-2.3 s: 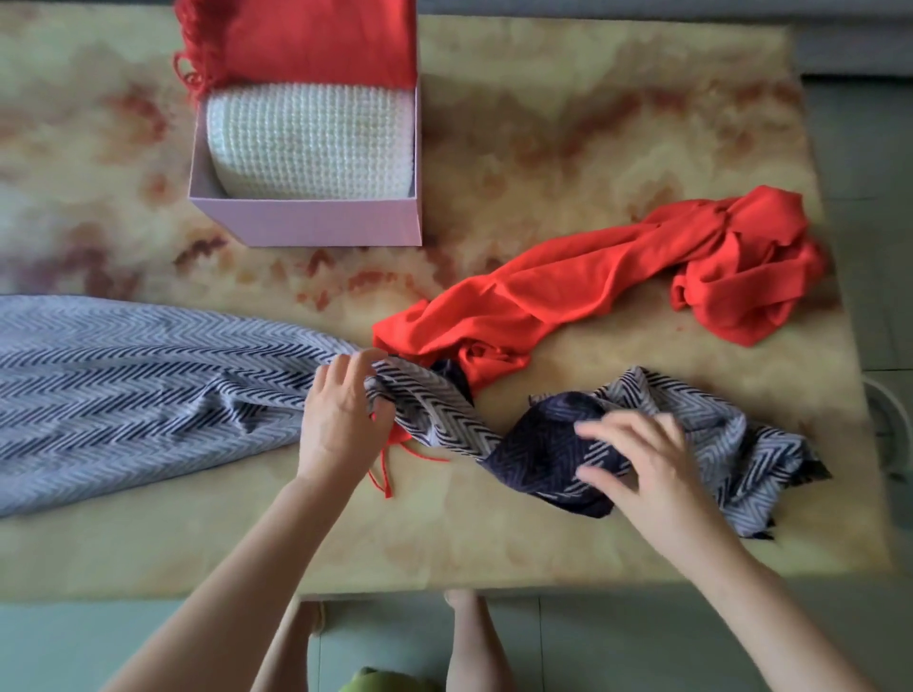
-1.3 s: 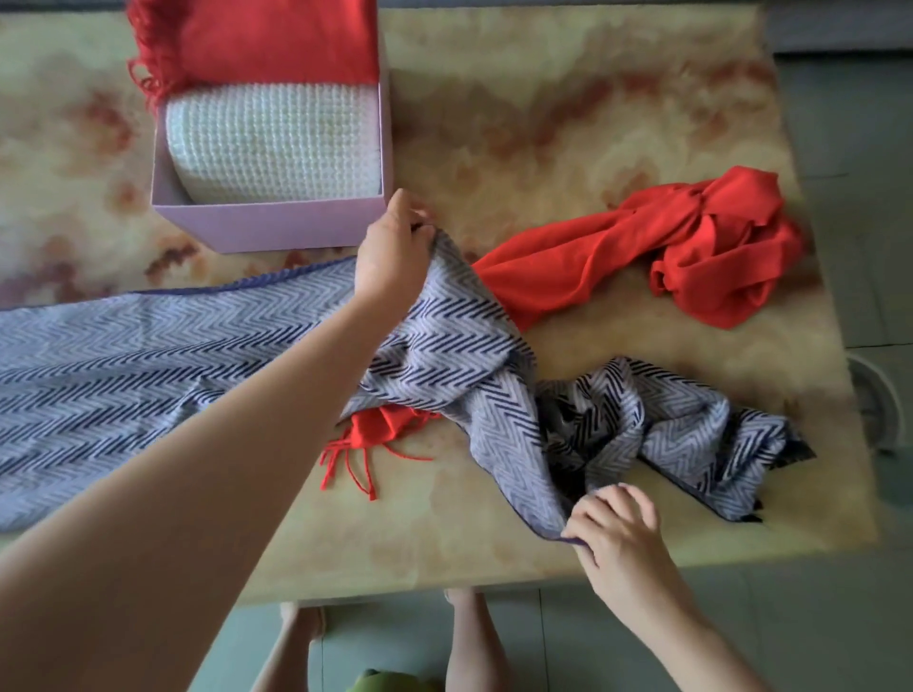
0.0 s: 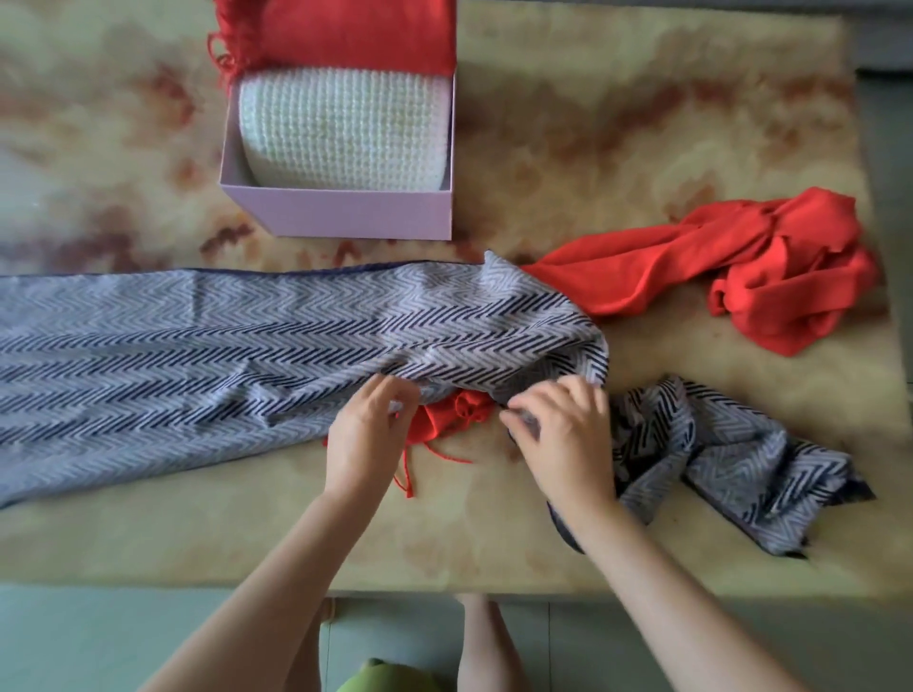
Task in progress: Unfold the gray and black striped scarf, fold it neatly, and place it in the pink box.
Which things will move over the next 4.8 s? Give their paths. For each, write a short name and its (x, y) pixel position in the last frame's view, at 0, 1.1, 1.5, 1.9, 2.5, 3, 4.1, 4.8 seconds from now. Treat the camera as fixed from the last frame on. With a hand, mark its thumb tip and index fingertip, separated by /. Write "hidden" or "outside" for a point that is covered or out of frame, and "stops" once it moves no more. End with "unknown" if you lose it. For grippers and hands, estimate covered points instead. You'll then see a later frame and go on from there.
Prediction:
gray and navy striped scarf: (428, 328) (394, 368) (407, 394) (456, 376) (521, 355) (669, 414) (688, 433) (711, 447)
left hand: (413, 406)/(416, 394) (414, 441)/(423, 412) (538, 363)/(551, 338) (608, 391)/(601, 370) (716, 375)/(700, 348) (863, 281)/(845, 274) (835, 326)/(860, 302) outside/(869, 333)
right hand: (506, 410)/(516, 403) (573, 454)/(583, 432) (631, 412)/(674, 373) (875, 409)/(885, 417) (809, 482)/(896, 480) (860, 488)/(851, 502) outside (780, 476)/(778, 470)

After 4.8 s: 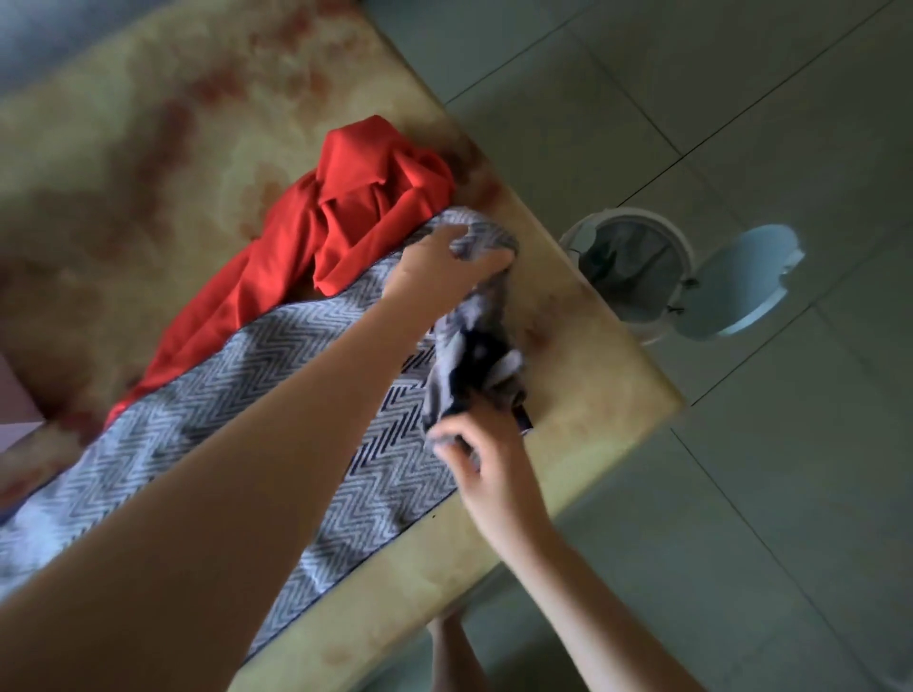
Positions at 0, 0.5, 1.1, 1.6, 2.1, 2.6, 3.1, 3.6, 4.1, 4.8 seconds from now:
gray and navy striped scarf: (364, 464) (207, 440) (195, 469) (119, 537) outside (126, 615) (129, 600) (300, 512) (320, 475) (342, 450)
left hand: (508, 254)/(467, 232) (362, 303)/(361, 266) (495, 370)/(468, 334) (266, 329)/(278, 344) (95, 437)/(112, 447) (141, 434)/(140, 437) (95, 451)/(98, 407) (386, 289)/(412, 254) (437, 264)/(436, 231) (464, 209)/(472, 173)
right hand: (445, 438)/(435, 438) (482, 387)/(536, 367) (439, 423)/(439, 416) (355, 467)/(361, 469) (209, 592)/(238, 599) (411, 434)/(434, 398) (453, 512)/(425, 496) (491, 420)/(512, 413) (487, 427)/(497, 427) (602, 365)/(607, 376)

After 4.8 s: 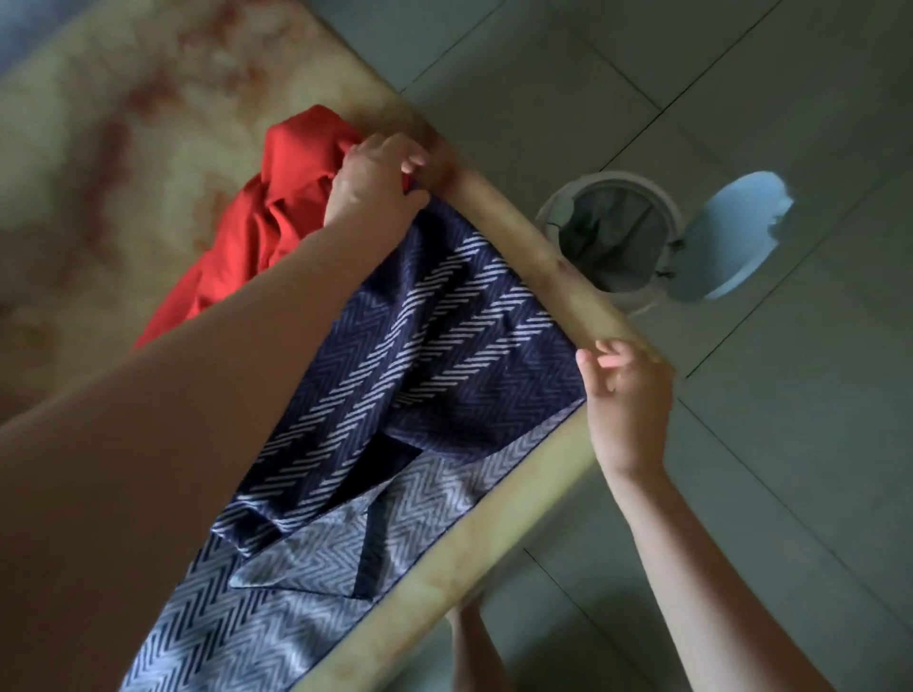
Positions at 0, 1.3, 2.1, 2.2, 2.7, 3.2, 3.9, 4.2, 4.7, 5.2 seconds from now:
gray and navy striped scarf: (321, 464) (152, 631) (94, 690) outside (110, 670) outside outside outside outside outside
left hand: (420, 195)/(424, 155) (279, 575)/(280, 583) (235, 630)/(250, 632) (203, 663)/(216, 670) outside/(229, 682) outside outside outside outside outside
right hand: (585, 344)/(592, 355) (335, 644)/(328, 642) (114, 503)/(114, 495) (33, 488)/(42, 470) (130, 476)/(141, 449) outside outside outside outside outside

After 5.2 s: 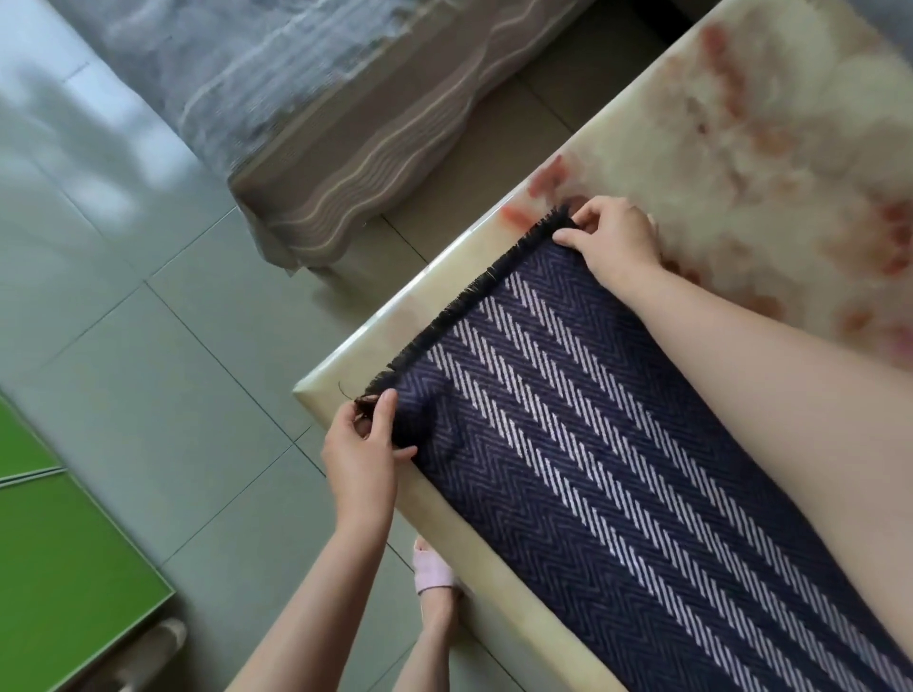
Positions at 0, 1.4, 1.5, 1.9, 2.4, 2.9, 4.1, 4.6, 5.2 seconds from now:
gray and navy striped scarf: (642, 499) (657, 543) (665, 546) (709, 583) (702, 576) (732, 582) (766, 600) (840, 661) outside
left hand: (391, 394)/(387, 404) (510, 440)/(505, 380) (540, 448)/(525, 380) (594, 417)/(599, 353) (670, 386)/(691, 328) (717, 487)/(744, 422) (851, 650)/(893, 586) outside outside
right hand: (555, 226)/(570, 222) (591, 296)/(607, 273) (641, 324)/(656, 306) (730, 412)/(742, 408) (758, 392)/(765, 400) (808, 470)/(818, 474) outside outside outside

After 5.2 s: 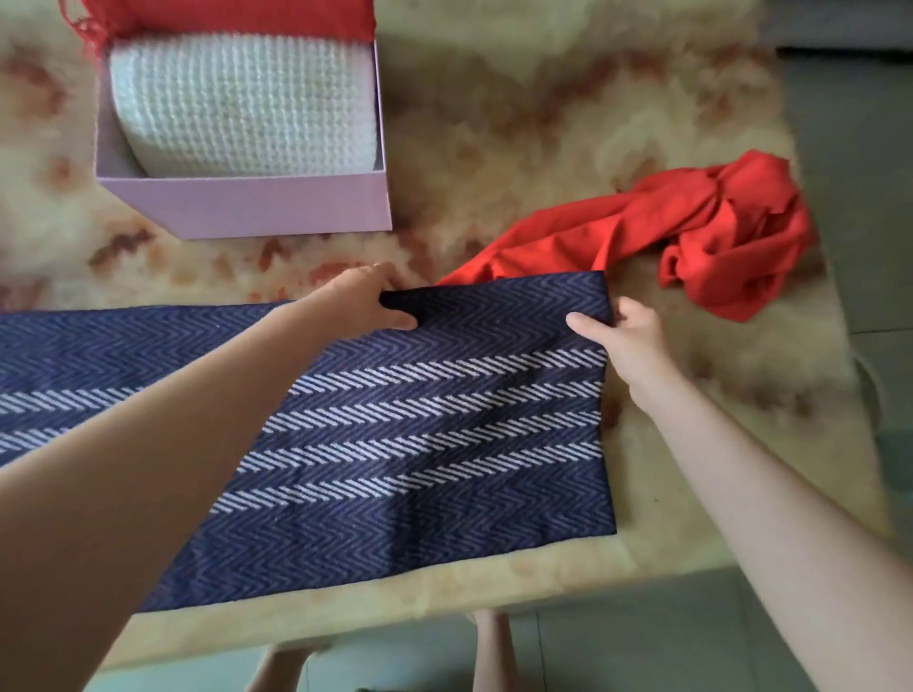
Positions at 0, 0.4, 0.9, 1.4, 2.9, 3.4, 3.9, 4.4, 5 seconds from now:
gray and navy striped scarf: (278, 435) (271, 435) (292, 435) (348, 431) (420, 445) (338, 442) (333, 438) (289, 447) (188, 453)
left hand: (414, 320)/(397, 290) (418, 319)/(413, 294) (444, 302)/(436, 287) (524, 299)/(515, 283) (617, 294)/(613, 277) (595, 390)/(593, 378) (640, 497)/(595, 467) (557, 489)/(553, 479) (490, 514)/(497, 500)
right hand: (566, 325)/(580, 319) (568, 327)/(570, 319) (587, 302)/(607, 308) (587, 342)/(603, 348) (604, 536)/(652, 555) (645, 469)/(652, 472) (570, 299)/(601, 310) (612, 282)/(599, 250) (524, 310)/(473, 283)

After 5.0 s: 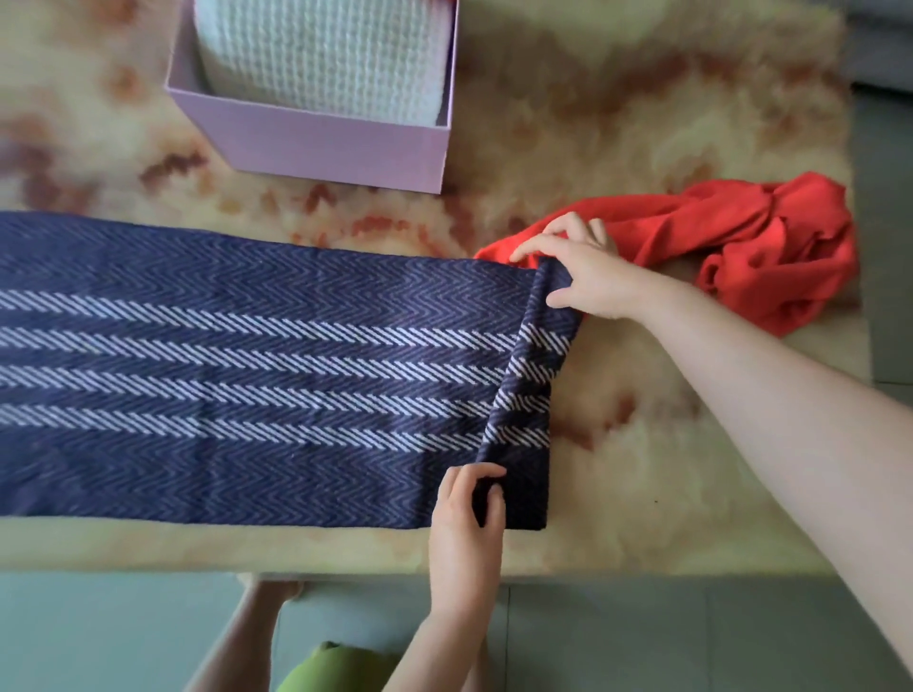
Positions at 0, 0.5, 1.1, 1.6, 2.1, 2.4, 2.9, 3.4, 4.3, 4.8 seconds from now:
gray and navy striped scarf: (221, 371) (179, 369) outside outside outside outside outside outside outside outside
left hand: (495, 485)/(504, 472) (482, 502)/(474, 490) (149, 482)/(150, 489) outside outside outside outside outside (206, 510)/(166, 471) (190, 518)/(160, 516)
right hand: (559, 293)/(513, 258) (531, 286)/(528, 271) (190, 231)/(181, 213) outside outside outside outside outside (179, 260)/(201, 237) (189, 270)/(215, 245)

